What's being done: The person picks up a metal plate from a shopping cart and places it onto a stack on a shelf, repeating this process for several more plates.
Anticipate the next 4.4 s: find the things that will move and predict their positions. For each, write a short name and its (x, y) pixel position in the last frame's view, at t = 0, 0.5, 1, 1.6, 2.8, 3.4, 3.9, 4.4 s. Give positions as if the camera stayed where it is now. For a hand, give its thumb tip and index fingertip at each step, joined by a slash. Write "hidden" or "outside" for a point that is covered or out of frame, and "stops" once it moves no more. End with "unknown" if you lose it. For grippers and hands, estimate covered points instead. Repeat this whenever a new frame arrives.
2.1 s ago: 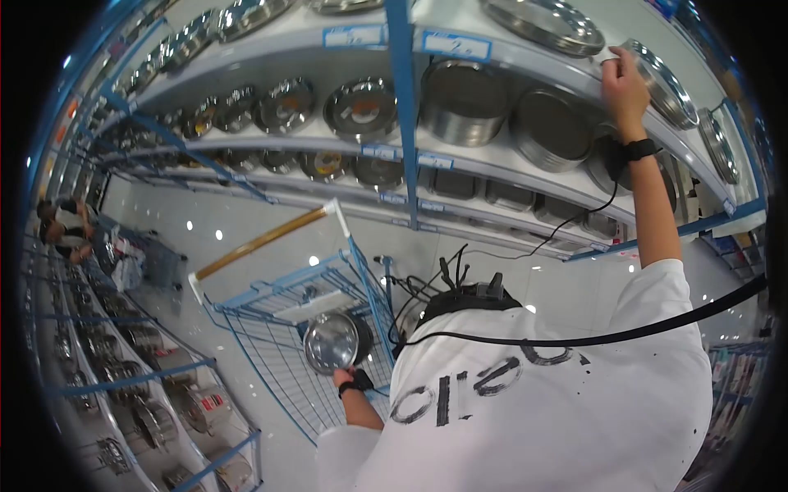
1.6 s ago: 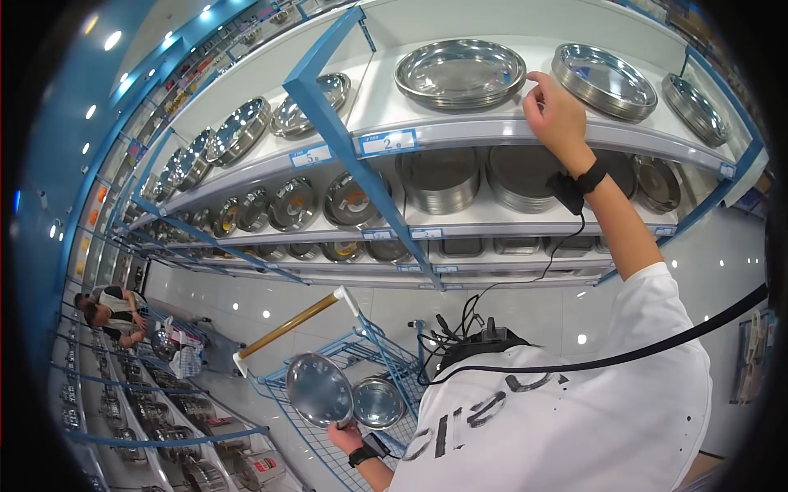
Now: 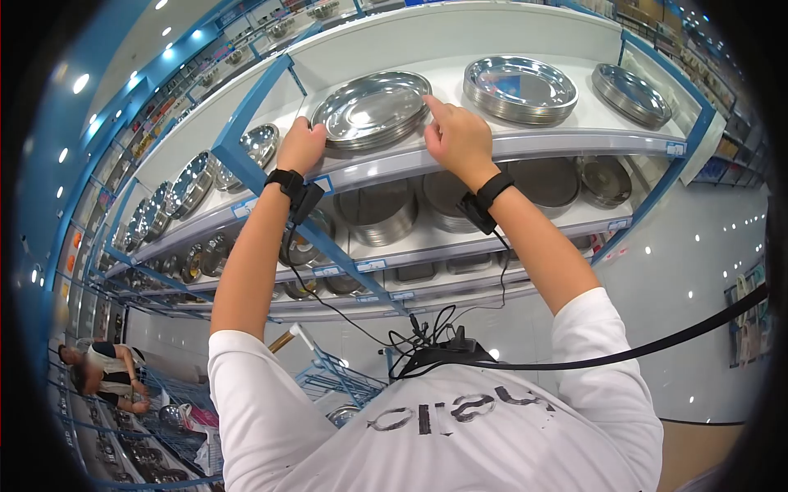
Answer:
round steel plate: (345, 417) (345, 417) (345, 417) (342, 429) (330, 434) (293, 361) (342, 118) (369, 104)
left hand: (319, 124)/(310, 129) (262, 313)/(265, 300) (326, 446)/(334, 445) (373, 444)/(371, 444) (354, 449)/(353, 451) (285, 397)/(281, 388) (286, 150)/(281, 141) (319, 118)/(309, 114)

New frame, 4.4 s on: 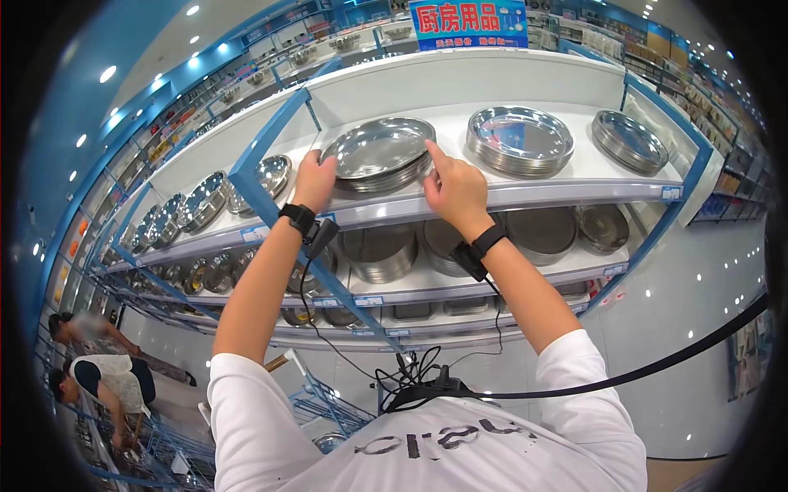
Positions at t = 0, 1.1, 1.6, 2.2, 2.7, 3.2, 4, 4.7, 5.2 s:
round steel plate: (329, 444) (329, 444) (340, 457) (340, 455) (336, 455) (334, 457) (333, 459) (278, 421) (326, 209)
left hand: (331, 158)/(322, 152) (301, 458)/(305, 457) (371, 476)/(363, 475) (368, 471)/(360, 471) (361, 472)/(356, 473) (350, 472)/(354, 473) (338, 472)/(345, 472) (267, 453)/(272, 447) (274, 235)/(279, 227)
right hand: (432, 178)/(429, 147) (428, 173)/(423, 147) (428, 171)/(424, 149) (426, 173)/(424, 150) (426, 175)/(427, 151) (425, 176)/(425, 154) (427, 173)/(427, 152) (431, 168)/(432, 143) (450, 167)/(452, 147)

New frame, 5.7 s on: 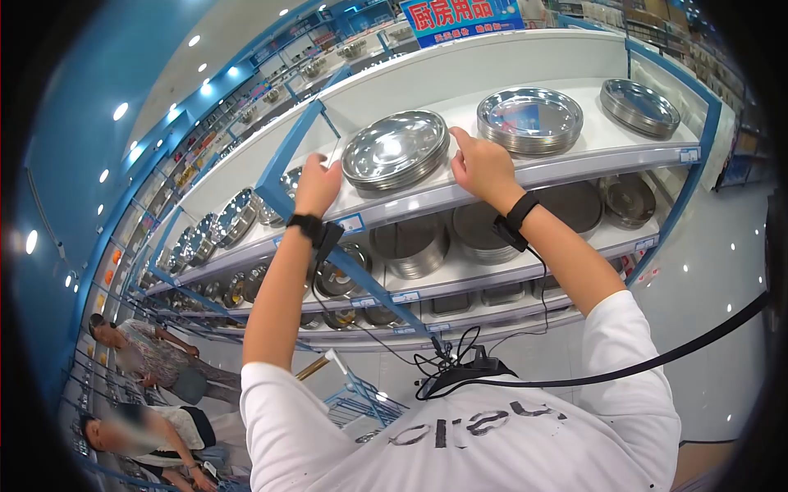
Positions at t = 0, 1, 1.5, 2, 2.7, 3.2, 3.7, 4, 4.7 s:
round steel plate: (361, 443) (361, 443) (361, 443) (361, 443) (361, 443) (361, 443) (357, 430) (365, 429) (366, 425)
blue wire shopping cart: (351, 412) (350, 456) (351, 449) (349, 436) (349, 438) (363, 425) stops
left hand: (336, 161)/(324, 161) (346, 406)/(353, 404) (351, 405)/(362, 402) (370, 400)/(370, 403) (361, 382)/(364, 385) (373, 432)/(373, 432) (400, 451)/(393, 448) (391, 448)/(398, 453) (405, 448)/(400, 451)
right hand: (459, 157)/(456, 133) (451, 157)/(443, 139) (454, 155)/(445, 138) (453, 159)/(445, 140) (449, 158)/(442, 143) (452, 156)/(443, 141) (454, 154)/(446, 140) stops

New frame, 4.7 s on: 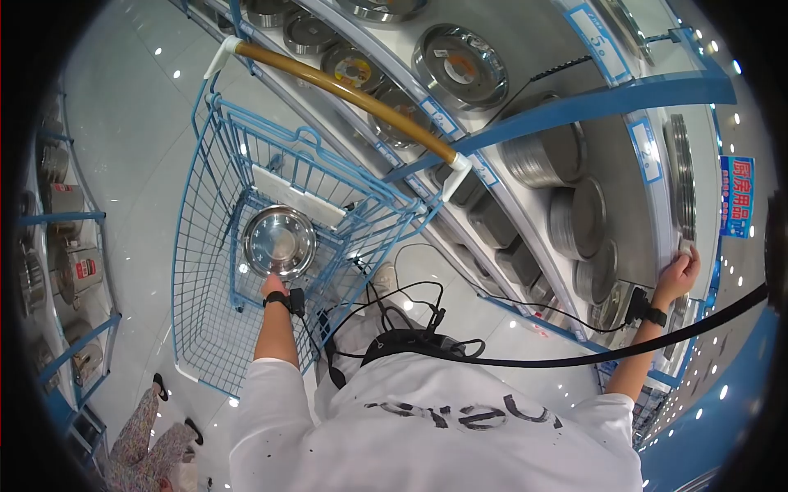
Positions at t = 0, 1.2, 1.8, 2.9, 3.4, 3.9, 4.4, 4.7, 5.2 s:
round steel plate: (278, 241) (276, 247) (319, 289) (696, 181) (686, 181) (683, 173) stops
left hand: (285, 283)/(275, 280) (281, 282)/(278, 281) (282, 316)/(283, 304) (700, 136)/(686, 129) (693, 152)/(676, 130) (394, 225)/(402, 204) (265, 286)/(260, 284) (267, 268)/(266, 267) (263, 268)/(267, 271)
right hand: (687, 256)/(690, 244) (688, 257)/(694, 247) (691, 264)/(695, 256) (687, 259)/(699, 256) (687, 258)/(699, 255) (687, 249)/(698, 242) (685, 243)/(694, 233) stops

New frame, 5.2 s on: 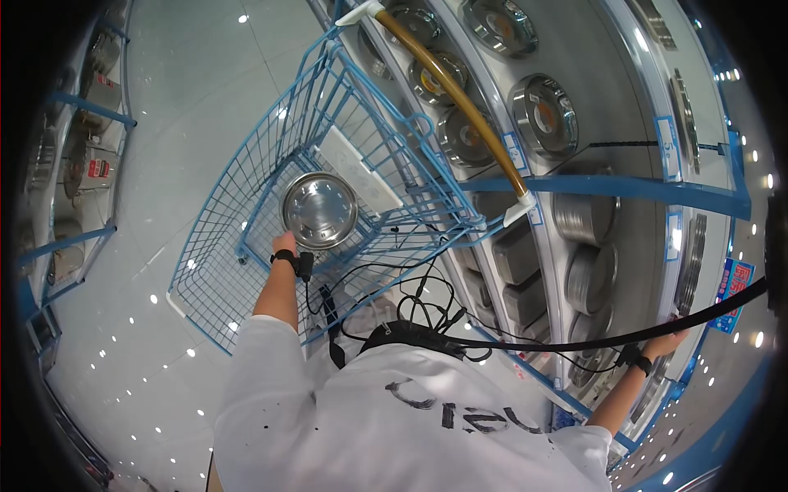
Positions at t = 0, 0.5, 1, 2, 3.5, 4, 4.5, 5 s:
round steel plate: (319, 210) (306, 214) (418, 213) (697, 257) (695, 263) stops
left hand: (290, 231)/(291, 236) (283, 238)/(284, 234) (321, 283)/(329, 266) (715, 230)/(712, 206) (297, 249)/(294, 238) (293, 231)/(291, 232) stops
right hand: (678, 319)/(681, 317) (680, 323)/(687, 317) (678, 329)/(691, 325) (677, 342)/(692, 341) (678, 322)/(688, 320) stops

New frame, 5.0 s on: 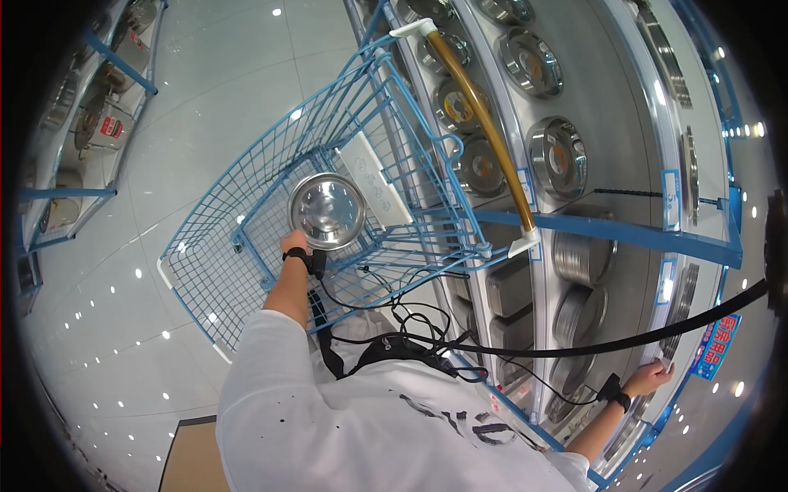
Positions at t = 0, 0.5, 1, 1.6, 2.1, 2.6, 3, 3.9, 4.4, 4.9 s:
round steel plate: (327, 212) (328, 214) (279, 181) (667, 292) (687, 311) stops
left hand: (296, 231)/(296, 235) (308, 228)/(308, 229) (249, 227)/(250, 223) (677, 334)/(683, 311) (711, 307)/(704, 304) (699, 309)/(702, 292) (588, 285)/(586, 279) (311, 238)/(309, 231) (302, 236)/(297, 243) (305, 241)/(302, 240)

